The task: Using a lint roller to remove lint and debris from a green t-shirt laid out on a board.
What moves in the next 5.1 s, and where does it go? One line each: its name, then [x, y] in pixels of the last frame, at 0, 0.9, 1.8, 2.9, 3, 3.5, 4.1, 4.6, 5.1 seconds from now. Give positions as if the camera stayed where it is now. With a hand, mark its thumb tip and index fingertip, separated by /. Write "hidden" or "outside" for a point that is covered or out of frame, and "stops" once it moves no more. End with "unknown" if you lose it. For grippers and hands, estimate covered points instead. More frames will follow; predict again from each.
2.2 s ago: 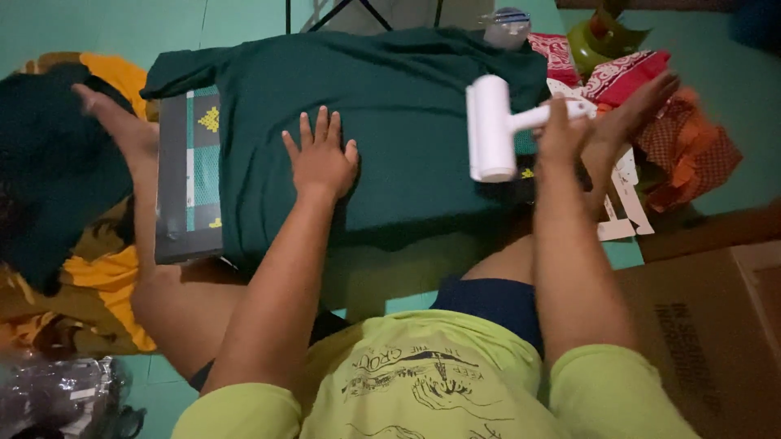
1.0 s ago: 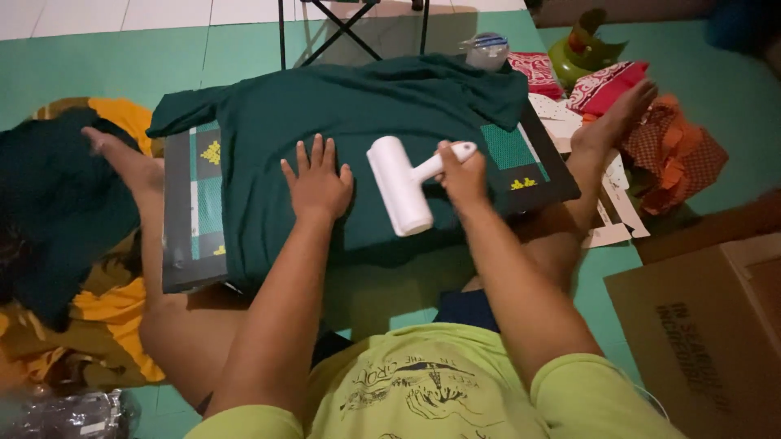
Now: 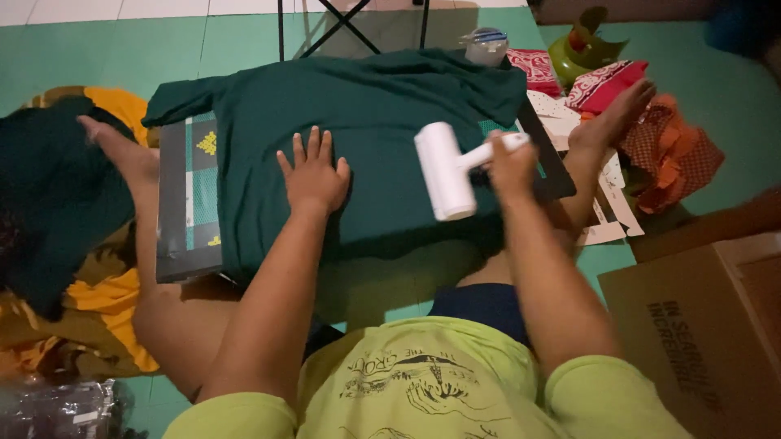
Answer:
white lint roller: [455, 168] [490, 165] [499, 163] [523, 152] [539, 140] [498, 109] [504, 102] stops
dark green t-shirt: [356, 151] [356, 151] [356, 151] [356, 151] [356, 151] [356, 151] [356, 151] [348, 134] [347, 126]
left hand: [341, 160]/[326, 136] [342, 162]/[326, 136] [342, 163]/[323, 135] [341, 164]/[323, 135] [341, 163]/[323, 136] [340, 162]/[325, 138] [255, 176]/[219, 152] [220, 136]/[210, 137] [218, 119]/[207, 113]
right hand: [496, 132]/[496, 141] [532, 134]/[557, 126] [548, 135]/[637, 91] [560, 112]/[642, 84] [558, 102]/[619, 85] [486, 134]/[485, 122] [474, 167]/[485, 157] [462, 116]/[473, 118] [459, 101]/[459, 102]

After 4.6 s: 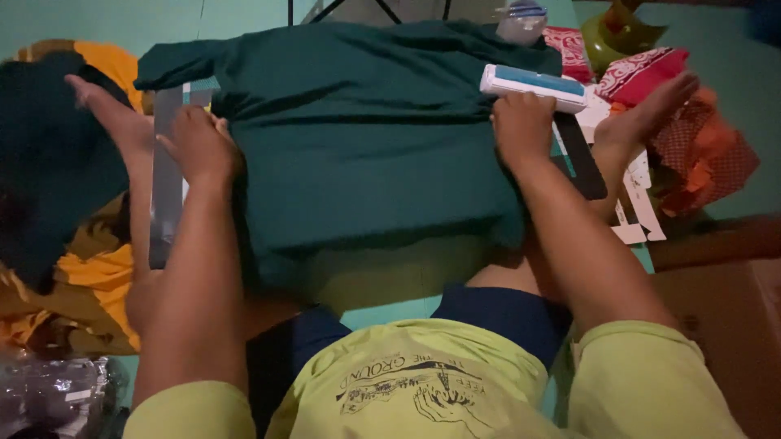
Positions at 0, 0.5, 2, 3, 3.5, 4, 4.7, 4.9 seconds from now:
white lint roller: [531, 91] [531, 91] [531, 91] [541, 94] [540, 99] [412, 161] [537, 141] [441, 165]
left hand: [224, 121]/[212, 123] [221, 104]/[209, 96] [398, 182]/[377, 153] [384, 179]/[380, 152] [380, 181]/[373, 151] [380, 178]/[372, 151] [382, 182]/[371, 149] [385, 180]/[376, 153]
right hand: [490, 111]/[502, 114] [488, 95]/[488, 95] [516, 222]/[518, 187] [537, 151]/[559, 118] [575, 95]/[595, 102] [449, 135]/[451, 145] [600, 134]/[710, 86] [487, 143]/[484, 149]

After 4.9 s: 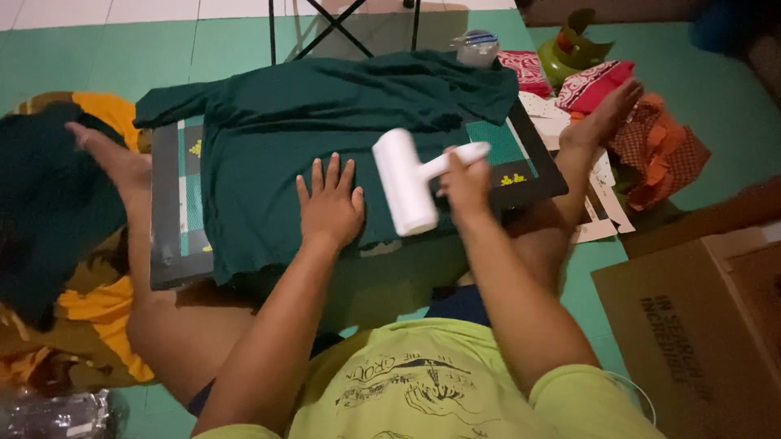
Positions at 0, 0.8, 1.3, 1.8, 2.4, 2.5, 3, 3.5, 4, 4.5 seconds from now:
white lint roller: [415, 178] [453, 164] [482, 174] [415, 167] [501, 152] [509, 151] [430, 177] [502, 167] [427, 180] [511, 165]
right hand: [450, 151]/[448, 158] [496, 140]/[501, 150] [517, 149]/[521, 161] [457, 143]/[457, 149] [544, 130]/[626, 95] [556, 128]/[627, 93] [458, 152]/[462, 161] [543, 142]/[620, 96] [458, 155]/[463, 164] [558, 141]/[563, 148]

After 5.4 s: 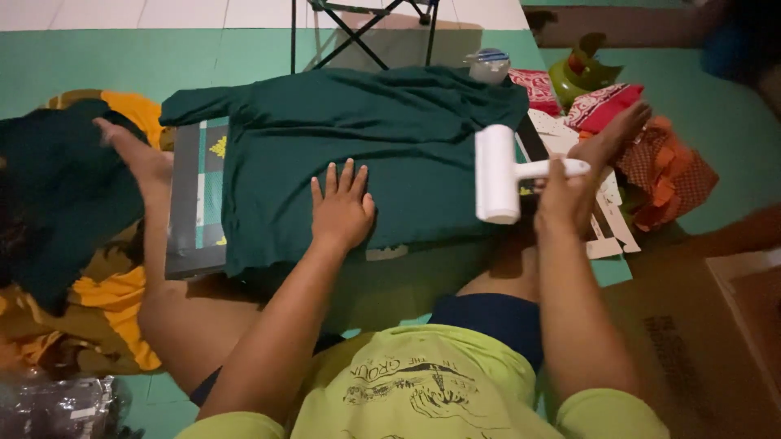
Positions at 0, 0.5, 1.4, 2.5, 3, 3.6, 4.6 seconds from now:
white lint roller: [506, 173] [437, 165] [467, 183] [448, 189] [542, 189] [459, 171] [472, 173]
dark green t-shirt: [355, 156] [355, 156] [355, 156] [355, 156] [352, 166] [353, 175] [387, 181]
left hand: [367, 197]/[363, 171] [365, 196]/[360, 170] [369, 198]/[364, 173] [366, 201]/[361, 175] [394, 250]/[377, 202] [432, 348]/[424, 335] [302, 170]/[290, 162]
right hand: [556, 159]/[570, 162] [470, 141]/[473, 153] [500, 160]/[503, 169] [482, 163]/[484, 170] [587, 178]/[580, 189] [501, 150]/[491, 158] [518, 145]/[513, 151]

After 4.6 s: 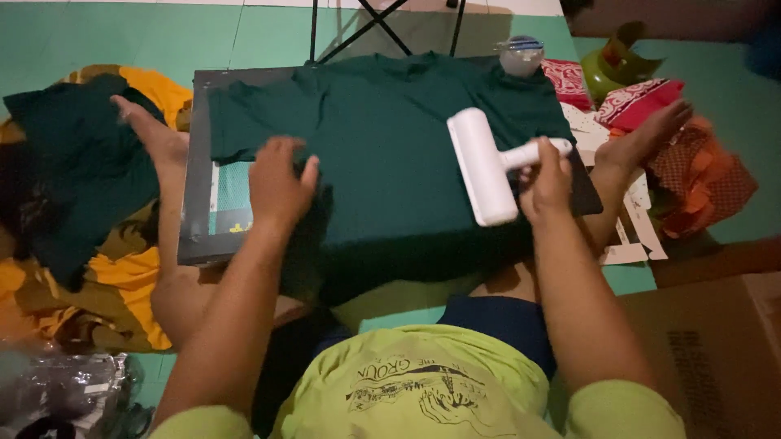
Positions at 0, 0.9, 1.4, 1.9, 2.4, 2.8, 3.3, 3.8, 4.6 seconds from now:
white lint roller: [492, 165] [508, 98] [531, 103] [419, 77] [361, 60] [366, 99] [359, 102] [343, 74] [340, 93]
dark green t-shirt: [403, 171] [404, 157] [416, 154] [411, 143] stops
left hand: [315, 157]/[303, 147] [306, 100]/[292, 72] [276, 96]/[251, 75] [416, 134]/[415, 118] [369, 94]/[371, 91] [354, 113]/[358, 124] [346, 126]/[353, 128] [324, 100]/[326, 99] [306, 76]/[308, 88]
right hand: [544, 137]/[537, 143] [555, 77]/[545, 86] [585, 89]/[575, 91] [457, 100]/[454, 91] [432, 120]/[421, 111] [426, 95]/[435, 83] [407, 84]/[409, 62] [404, 87]/[409, 61] [401, 92]/[404, 66]

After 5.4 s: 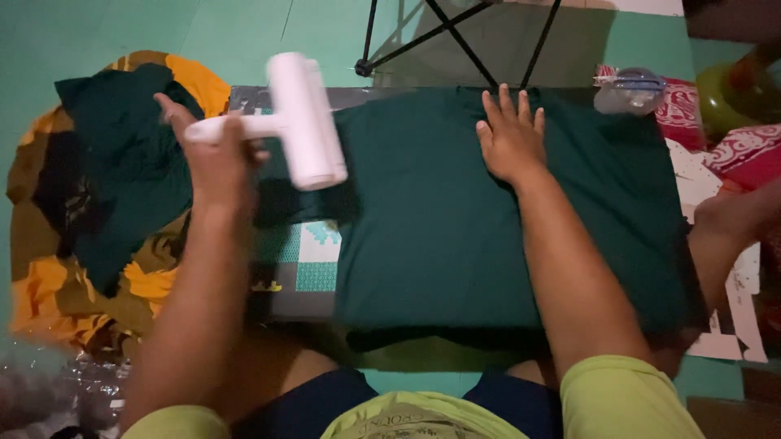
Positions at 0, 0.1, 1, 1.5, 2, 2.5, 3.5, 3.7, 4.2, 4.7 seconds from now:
white lint roller: [294, 123] [352, 129] [267, 132] [348, 162] [262, 151] [428, 126] [350, 165] [280, 172] [345, 138] [321, 170]
left hand: [235, 107]/[174, 92] [292, 118]/[296, 128] [198, 121]/[187, 100] [306, 142]/[308, 156] [197, 147]/[207, 152] [391, 101]/[391, 117] [302, 145]/[304, 157] [225, 158]/[229, 165] [287, 133]/[296, 141] [270, 157]/[274, 160]

